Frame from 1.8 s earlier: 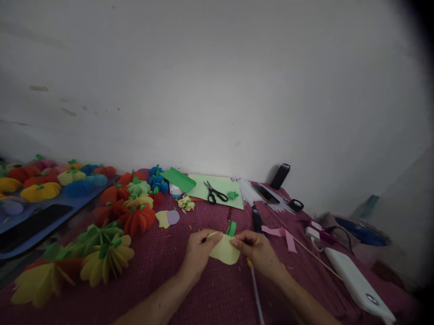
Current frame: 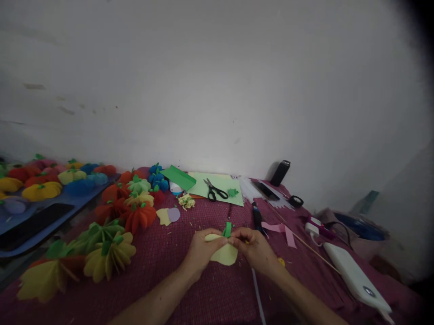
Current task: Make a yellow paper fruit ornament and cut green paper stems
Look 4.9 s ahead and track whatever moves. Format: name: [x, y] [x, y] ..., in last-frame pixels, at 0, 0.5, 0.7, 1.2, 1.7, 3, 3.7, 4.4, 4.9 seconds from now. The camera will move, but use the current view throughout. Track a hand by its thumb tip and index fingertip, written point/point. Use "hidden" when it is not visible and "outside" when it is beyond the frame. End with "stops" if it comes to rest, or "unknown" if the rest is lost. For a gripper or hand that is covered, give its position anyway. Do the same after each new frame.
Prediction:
yellow paper fruit ornament with green stem: [222, 247] [221, 235] [221, 231] [223, 229] [226, 238] [227, 233] [231, 224] [229, 227] [227, 227]
left hand: [228, 239]/[224, 239] [229, 242]/[228, 230] [227, 238]/[226, 229] [228, 238]/[227, 234] [220, 227]/[223, 227] [207, 219]/[212, 220] [211, 229]/[212, 228] [214, 233]/[216, 233] [223, 238]/[224, 229]
right hand: [228, 238]/[228, 243] [232, 236]/[235, 244] [228, 243]/[231, 247] [230, 243]/[229, 248] [232, 240]/[232, 248] [238, 229]/[237, 238] [240, 229]/[237, 234] [238, 234]/[233, 233] [237, 235]/[233, 234]

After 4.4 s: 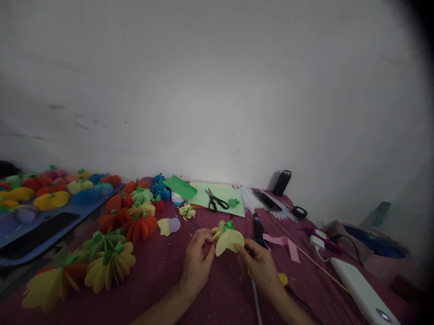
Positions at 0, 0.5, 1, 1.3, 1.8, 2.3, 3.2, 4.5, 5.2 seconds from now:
yellow paper fruit ornament with green stem: [228, 237] [227, 238] [221, 243] [220, 244] [219, 245] [219, 244] [226, 241] [226, 241] [230, 247]
left hand: [213, 244]/[215, 244] [222, 249]/[223, 240] [216, 242]/[219, 250] [216, 241]/[217, 248] [217, 241]/[217, 244] [217, 244]/[215, 254] [219, 243]/[221, 240] [218, 237]/[217, 240] [229, 262]/[228, 248]
right hand: [237, 245]/[232, 244] [236, 246]/[232, 246] [232, 252]/[228, 251] [231, 255]/[227, 252] [228, 257]/[224, 259] [227, 258]/[224, 264] [234, 246]/[233, 260] [238, 253]/[236, 242] [240, 248]/[240, 255]

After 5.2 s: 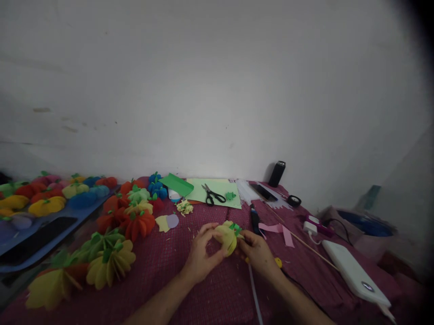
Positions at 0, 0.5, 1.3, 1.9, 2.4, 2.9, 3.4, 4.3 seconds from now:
yellow paper fruit ornament with green stem: [227, 237] [229, 236] [227, 246] [229, 242] [229, 251] [227, 253] [226, 250] [220, 244]
left hand: [225, 251]/[224, 238] [225, 248]/[223, 237] [216, 238]/[219, 235] [223, 246]/[226, 242] [221, 247]/[226, 244] [223, 247]/[226, 250] [216, 247]/[219, 242] [213, 238]/[211, 239]
right hand: [236, 238]/[236, 244] [237, 239]/[234, 242] [236, 245]/[236, 252] [236, 243]/[236, 251] [236, 249]/[236, 255] [233, 251]/[233, 256] [232, 251]/[232, 257] [227, 248]/[220, 253]

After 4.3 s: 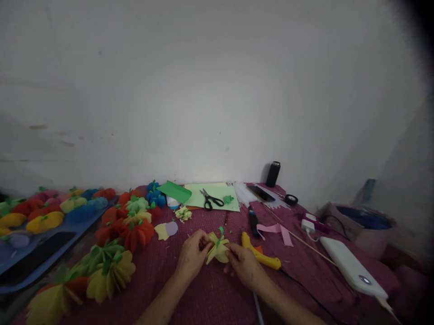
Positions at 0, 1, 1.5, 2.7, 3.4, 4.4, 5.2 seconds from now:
left hand: [211, 243]/[210, 244] [201, 246]/[207, 243] [209, 249]/[208, 243] [210, 256]/[215, 250] [213, 263]/[218, 250] [205, 245]/[208, 246] [211, 245]/[213, 248]
right hand: [226, 252]/[220, 258] [231, 266]/[222, 267] [222, 260]/[223, 258] [218, 260]/[219, 264] [222, 251]/[222, 262] [223, 253]/[218, 255] [219, 264]/[212, 263]

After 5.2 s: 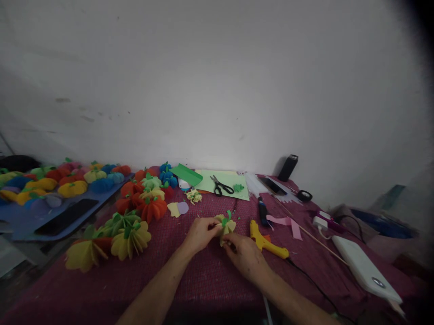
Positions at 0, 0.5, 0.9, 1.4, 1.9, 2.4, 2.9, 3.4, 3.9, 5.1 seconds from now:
yellow paper fruit ornament with green stem: [225, 227] [225, 227] [224, 229] [225, 228] [223, 229] [220, 228] [217, 231] [217, 232] [218, 232] [221, 239]
left hand: [221, 227]/[223, 230] [220, 226]/[221, 233] [216, 225]/[218, 224] [219, 232]/[219, 234] [215, 225]/[216, 231] [210, 226]/[216, 226] [210, 226]/[211, 229] [212, 227]/[212, 230] [213, 227]/[214, 230] [213, 231]/[217, 233]
right hand: [228, 245]/[221, 243] [223, 252]/[212, 239] [223, 262]/[211, 249] [223, 269]/[212, 257] [234, 255]/[225, 245] [218, 267]/[208, 257] [238, 233]/[234, 229] [228, 237]/[226, 224] [228, 242]/[228, 230] [228, 241]/[227, 234]

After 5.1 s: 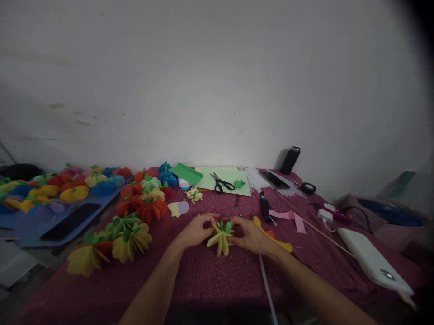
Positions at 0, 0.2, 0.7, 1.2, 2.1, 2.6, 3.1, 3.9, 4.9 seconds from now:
left hand: [214, 230]/[217, 231] [216, 232]/[220, 234] [216, 229]/[218, 227] [215, 229]/[217, 228] [217, 246]/[217, 243] [214, 242]/[216, 242] [217, 245]/[218, 240] [215, 248]/[217, 245] [209, 239]/[210, 236]
right hand: [229, 239]/[228, 233] [228, 239]/[226, 233] [233, 239]/[232, 239] [225, 246]/[228, 234] [224, 244]/[228, 232] [225, 244]/[226, 231] [227, 241]/[228, 231] [224, 252]/[224, 244] [235, 244]/[235, 244]

